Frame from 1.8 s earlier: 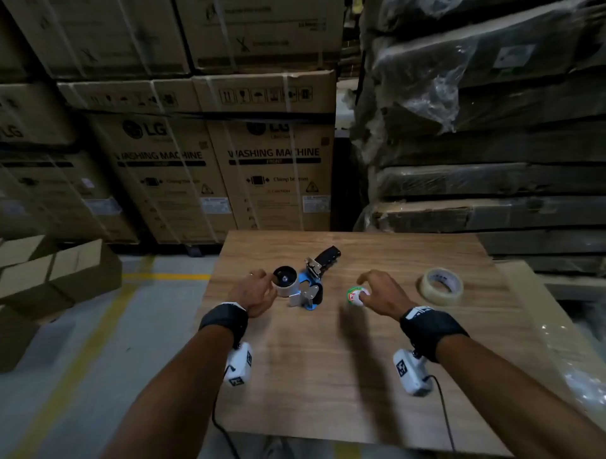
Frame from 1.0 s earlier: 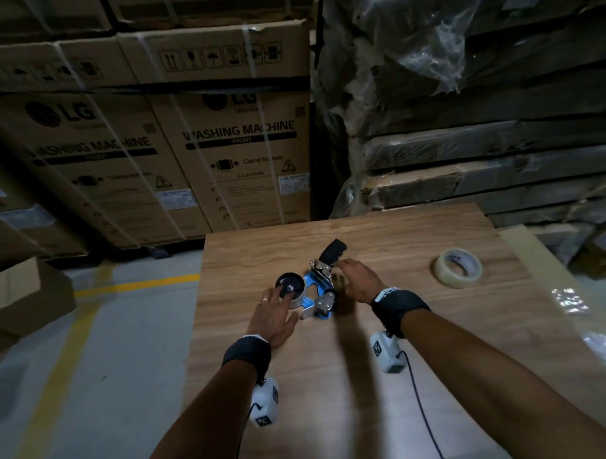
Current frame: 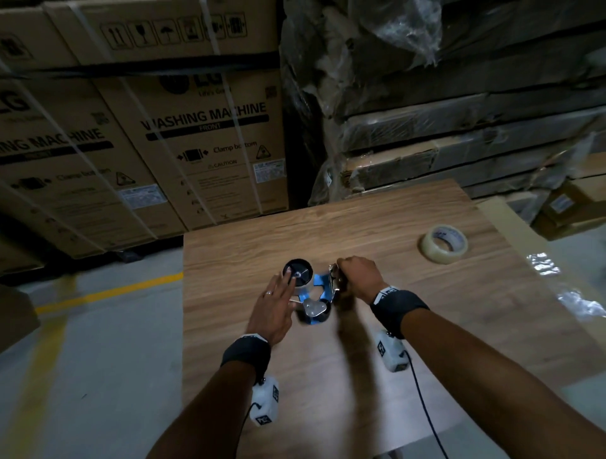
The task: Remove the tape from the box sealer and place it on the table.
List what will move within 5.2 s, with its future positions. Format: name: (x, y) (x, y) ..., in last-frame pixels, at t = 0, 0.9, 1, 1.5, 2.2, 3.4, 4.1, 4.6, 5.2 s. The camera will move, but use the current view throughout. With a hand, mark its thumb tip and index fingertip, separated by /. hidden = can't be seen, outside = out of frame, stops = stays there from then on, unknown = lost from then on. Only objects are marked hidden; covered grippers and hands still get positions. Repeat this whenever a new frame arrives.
blue tape dispenser with black handle: (324, 287) (338, 307) (342, 314) (344, 331) (353, 350) (365, 345) (365, 348) (366, 350) (371, 355)
nearly empty brown tape roll: (298, 274) (324, 277) (334, 281) (351, 299) (360, 315) (371, 309) stops
left hand: (290, 307)/(292, 278) (313, 314)/(315, 313) (310, 311)/(317, 302) (323, 311)/(324, 303) (330, 322)/(327, 312) (365, 304)/(359, 302) (363, 306)/(358, 300) (370, 307)/(363, 296) (364, 317)/(351, 324)
right hand: (349, 278)/(344, 268) (348, 297)/(342, 295) (352, 308)/(349, 309) (354, 307)/(358, 299) (362, 332)/(366, 298) (383, 309)/(377, 305) (387, 307)/(373, 301) (383, 313)/(377, 310) (386, 313)/(391, 318)

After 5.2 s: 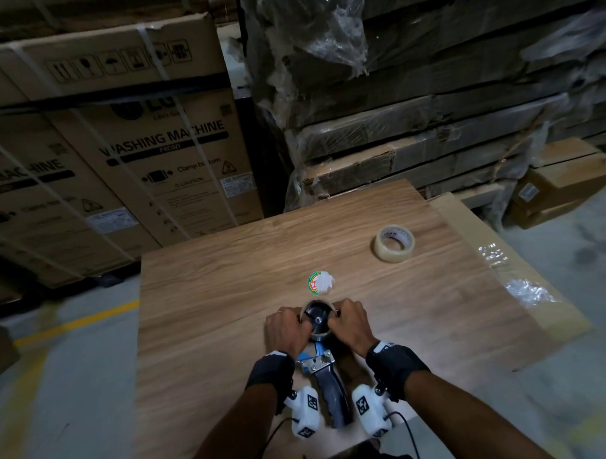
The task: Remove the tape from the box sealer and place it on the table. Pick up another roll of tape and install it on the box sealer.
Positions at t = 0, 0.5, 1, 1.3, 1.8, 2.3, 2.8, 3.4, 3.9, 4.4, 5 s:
blue tape dispenser with black handle: (319, 360) (321, 362) (323, 357) (324, 354) (327, 348) (328, 345) (331, 340) stops
nearly empty brown tape roll: (319, 317) (319, 319) (318, 313) (318, 309) (321, 303) (323, 302) (327, 302) (384, 292) (454, 286) stops
left hand: (309, 323)/(301, 331) (311, 322)/(305, 330) (307, 313)/(304, 309) (316, 333)/(307, 302) (318, 331)/(309, 299) (317, 332)/(312, 300) (322, 326)/(316, 301) (333, 315)/(322, 295) (335, 303)/(324, 290) (333, 300)/(318, 287) (296, 316)/(283, 305)
right hand: (330, 318)/(336, 322) (330, 321)/(343, 329) (314, 334)/(319, 298) (313, 332)/(317, 299) (319, 328)/(320, 294) (324, 324)/(322, 289) (329, 319)/(327, 283) (381, 311)/(389, 277) (445, 301)/(456, 280) (433, 285)/(461, 266) (340, 356)/(362, 364)

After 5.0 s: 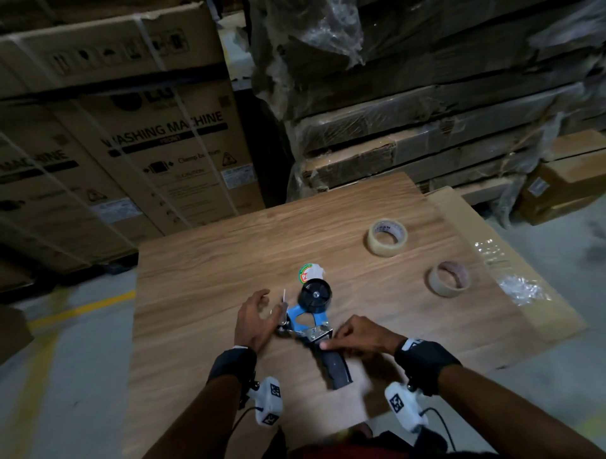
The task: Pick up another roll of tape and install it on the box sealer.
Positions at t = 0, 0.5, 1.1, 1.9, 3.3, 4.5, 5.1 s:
blue tape dispenser with black handle: (317, 331) (317, 330) (315, 288) (316, 273) (331, 260) (326, 293) (329, 298)
left hand: (283, 306)/(272, 296) (267, 315)/(262, 311) (265, 288)/(271, 297) (287, 271)/(289, 273) (304, 264)/(308, 270) (268, 278)/(273, 292) (284, 284)/(290, 292)
right hand: (322, 347)/(345, 355) (306, 359)/(311, 357) (295, 314)/(300, 314) (296, 298)/(299, 298) (315, 283)/(316, 284) (318, 313)/(318, 318) (318, 309)/(321, 321)

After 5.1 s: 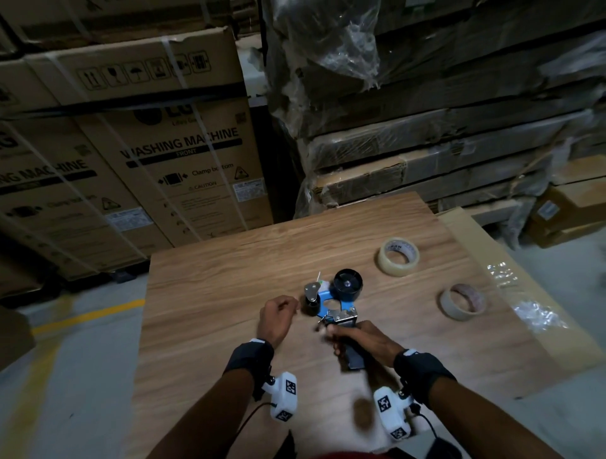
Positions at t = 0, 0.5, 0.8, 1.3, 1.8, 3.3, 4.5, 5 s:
full clear tape roll: (398, 256) (399, 253) (398, 252) (372, 264) (350, 274) (341, 294) (332, 285) (335, 281)
left hand: (295, 301)/(300, 309) (306, 272)/(311, 275) (313, 269)/(318, 273) (349, 254)/(347, 251) (341, 259)/(343, 255) (345, 304)/(337, 270) (330, 270)/(332, 268) (332, 268)/(335, 267)
right hand: (330, 329)/(332, 341) (390, 267)/(394, 264) (383, 264)/(388, 264) (376, 268)/(371, 263) (354, 278)/(346, 270) (344, 266)/(335, 265) (336, 270)/(334, 253) (337, 267)/(335, 248)

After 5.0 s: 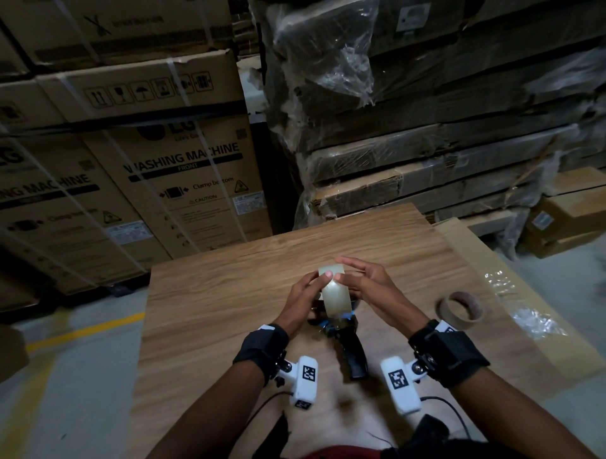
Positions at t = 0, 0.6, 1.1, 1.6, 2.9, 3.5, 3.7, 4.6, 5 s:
full clear tape roll: (335, 290) (340, 292) (343, 297) (341, 295) (349, 307) (351, 308) (351, 311) (352, 281) (347, 284)
left hand: (332, 276)/(335, 276) (336, 280)/(335, 272) (341, 291)/(339, 271) (332, 275)/(338, 279) (341, 298)/(338, 290) (335, 294)/(339, 291) (334, 299)/(337, 296) (314, 286)/(318, 286) (326, 286)/(327, 271)
right hand: (337, 275)/(335, 257) (341, 271)/(339, 261) (343, 274)/(342, 267) (340, 296)/(337, 269) (351, 311)/(340, 283) (359, 314)/(339, 289) (363, 316)/(340, 292) (352, 301)/(353, 253) (348, 306)/(350, 259)

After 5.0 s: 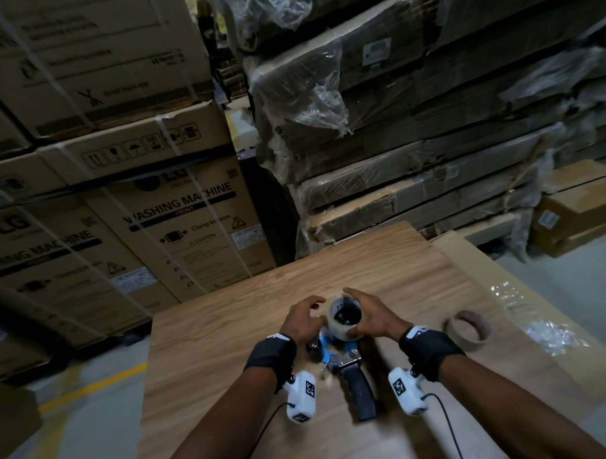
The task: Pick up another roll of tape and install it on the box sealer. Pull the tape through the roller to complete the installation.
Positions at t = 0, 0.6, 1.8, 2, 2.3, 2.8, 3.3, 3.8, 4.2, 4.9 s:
left hand: (323, 321)/(324, 304) (345, 327)/(332, 309) (345, 334)/(331, 312) (347, 334)/(332, 314) (346, 334)/(331, 313) (347, 337)/(332, 315) (345, 338)/(331, 316) (348, 337)/(333, 323) (348, 335)/(335, 323) (330, 337)/(327, 328)
right hand: (347, 340)/(346, 289) (352, 331)/(356, 296) (349, 336)/(358, 306) (352, 336)/(359, 306) (354, 337)/(361, 308) (350, 340)/(356, 314) (352, 341)/(354, 314) (351, 342)/(354, 314) (351, 341)/(355, 315) (355, 335)/(364, 307)

